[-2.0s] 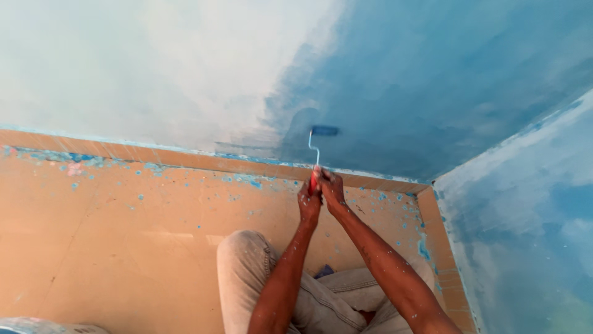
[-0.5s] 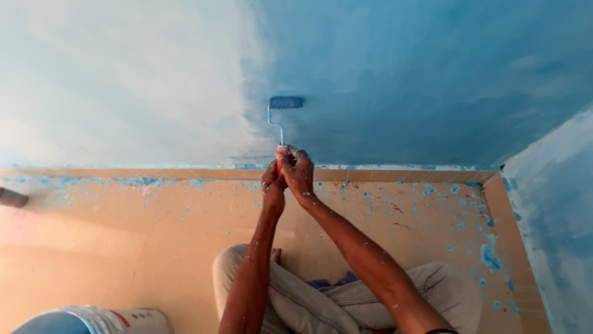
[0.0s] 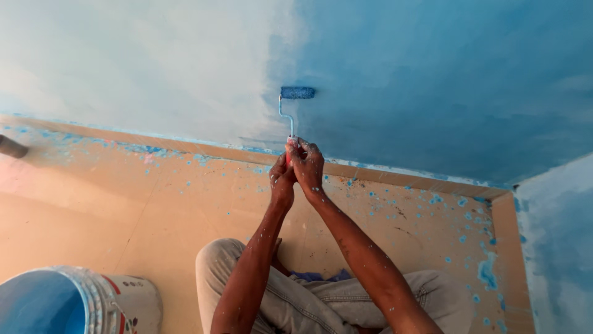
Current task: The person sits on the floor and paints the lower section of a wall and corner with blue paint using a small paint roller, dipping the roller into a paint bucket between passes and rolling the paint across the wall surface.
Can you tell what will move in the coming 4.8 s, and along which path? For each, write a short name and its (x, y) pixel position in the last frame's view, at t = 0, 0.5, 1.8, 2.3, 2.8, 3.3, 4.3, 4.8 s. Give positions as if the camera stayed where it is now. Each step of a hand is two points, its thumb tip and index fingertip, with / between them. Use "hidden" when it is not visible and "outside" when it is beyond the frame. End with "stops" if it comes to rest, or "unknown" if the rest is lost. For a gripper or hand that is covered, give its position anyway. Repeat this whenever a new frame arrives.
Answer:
small paint roller with red handle: (292, 128) (296, 154) outside (64, 327) outside outside outside outside
left hand: (294, 163)/(297, 151) (295, 187)/(294, 174) (100, 332)/(86, 328) outside outside outside outside outside
right hand: (287, 146)/(293, 140) (292, 169)/(292, 165) (374, 248)/(382, 233) (363, 243)/(369, 229) (374, 250)/(381, 235) (357, 243)/(362, 228) (347, 243)/(351, 228) (342, 243)/(346, 229)

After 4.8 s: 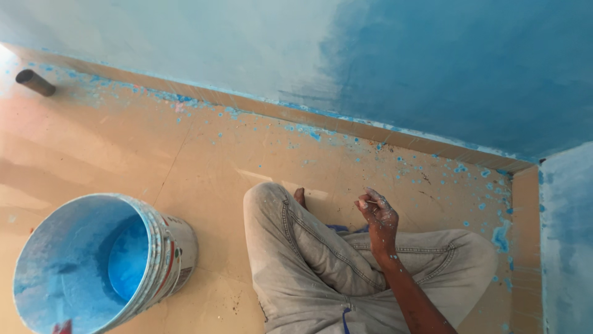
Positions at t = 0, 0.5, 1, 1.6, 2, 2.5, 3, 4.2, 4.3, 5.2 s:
small paint roller with red handle: (61, 328) (54, 276) (317, 141) (325, 139) (326, 131) (333, 111) (357, 35) (328, 142) (329, 141) (344, 105)
left hand: (68, 289)/(67, 294) (87, 276)/(77, 275) (315, 162)/(318, 163) (326, 157)/(328, 158) (325, 150)/(328, 151) (329, 139)/(332, 138) (351, 83)/(354, 78) (326, 159)/(329, 160) (327, 158)/(330, 159) (339, 135)/(342, 132)
right hand: (363, 204)/(367, 191) (353, 198)/(354, 188) (319, 152)/(315, 157) (319, 148)/(319, 150) (319, 141)/(319, 146) (326, 129)/(325, 134) (343, 68)/(347, 67) (319, 151)/(319, 157) (319, 150)/(320, 157) (336, 125)/(335, 129)

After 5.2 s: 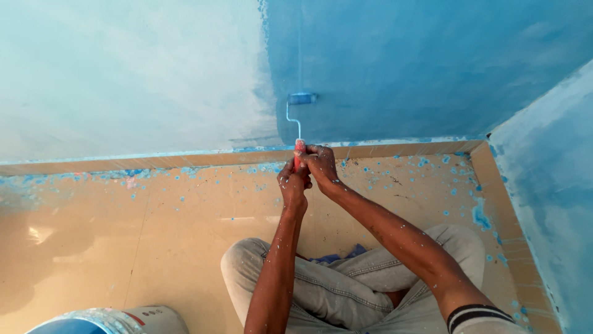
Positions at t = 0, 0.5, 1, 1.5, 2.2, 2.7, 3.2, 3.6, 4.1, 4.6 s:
small paint roller with red handle: (299, 132) (300, 83) (304, 18) (313, 126) (290, 128) (301, 67) (311, 163) (298, 154) (283, 86) (281, 150)
left hand: (303, 162)/(306, 158) (307, 123)/(308, 113) (310, 67)/(311, 54) (316, 152)/(317, 142) (296, 156)/(296, 146) (307, 111)/(305, 98) (316, 178)/(317, 171) (303, 172)/(303, 166) (286, 127)/(286, 116) (282, 173)/(285, 171)
right hand: (297, 153)/(298, 157) (299, 112)/(301, 106) (301, 51)/(303, 45) (306, 145)/(309, 138) (285, 148)/(288, 143) (297, 101)/(300, 93) (307, 175)/(308, 175) (295, 169)/(295, 170) (278, 115)/(282, 110) (275, 163)/(275, 167)

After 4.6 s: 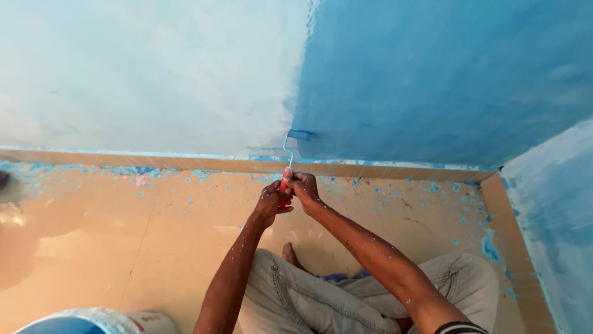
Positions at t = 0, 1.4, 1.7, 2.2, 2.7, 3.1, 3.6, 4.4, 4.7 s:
small paint roller with red handle: (291, 162) (321, 181) (315, 156) (305, 96) (316, 66) outside outside (311, 3) outside
left hand: (290, 186)/(293, 184) (327, 203)/(327, 189) (321, 183)/(317, 168) (301, 136)/(296, 124) (315, 110)/(311, 96) (330, 58)/(321, 35) (332, 43)/(322, 21) (307, 56)/(303, 33) outside
right hand: (284, 175)/(283, 180) (316, 192)/(317, 197) (310, 169)/(312, 171) (298, 121)/(299, 118) (306, 98)/(308, 95) (318, 37)/(319, 43) (316, 26)/(318, 34) (299, 39)/(300, 50) outside

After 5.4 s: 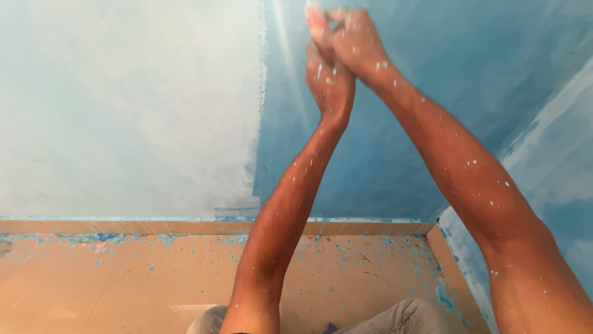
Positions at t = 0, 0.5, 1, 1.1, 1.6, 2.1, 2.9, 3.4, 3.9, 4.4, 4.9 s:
small paint roller with red handle: (312, 11) (333, 92) (289, 56) (280, 103) (300, 65) (271, 143) (302, 119) (331, 82) (361, 38) (338, 125) (338, 6)
left hand: (343, 45)/(333, 44) (347, 128)/(339, 117) (289, 99)/(289, 90) (277, 139)/(276, 129) (283, 109)/(285, 90) (264, 174)/(263, 159) (297, 147)/(295, 141) (321, 115)/(319, 115) (351, 88)/(350, 90) (341, 158)/(338, 150) (331, 54)/(331, 63)
right hand: (316, 31)/(318, 39) (332, 114)/(333, 106) (279, 81)/(281, 89) (269, 123)/(269, 125) (284, 92)/(281, 94) (260, 160)/(259, 156) (291, 137)/(288, 137) (316, 105)/(313, 108) (347, 72)/(345, 76) (331, 147)/(332, 148) (328, 40)/(326, 48)

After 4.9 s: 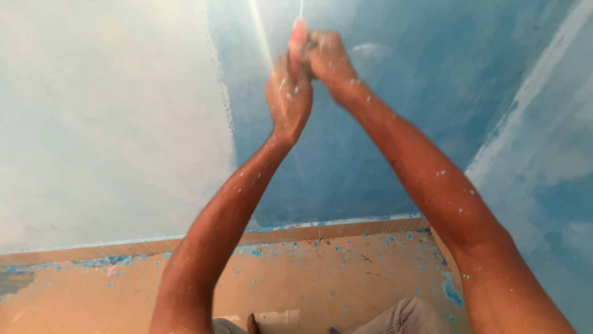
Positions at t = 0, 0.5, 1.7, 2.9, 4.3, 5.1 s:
small paint roller with red handle: (300, 15) (295, 53) (278, 45) (264, 26) (295, 79) (325, 31)
left hand: (299, 62)/(304, 70) (292, 91)/(299, 104) (281, 74)/(291, 97) (263, 52)/(264, 59) (288, 124)/(290, 111) (319, 80)/(319, 72)
right hand: (295, 48)/(297, 56) (287, 83)/(290, 90) (273, 71)/(279, 85) (255, 50)/(255, 62) (286, 105)/(289, 102) (312, 59)/(315, 59)

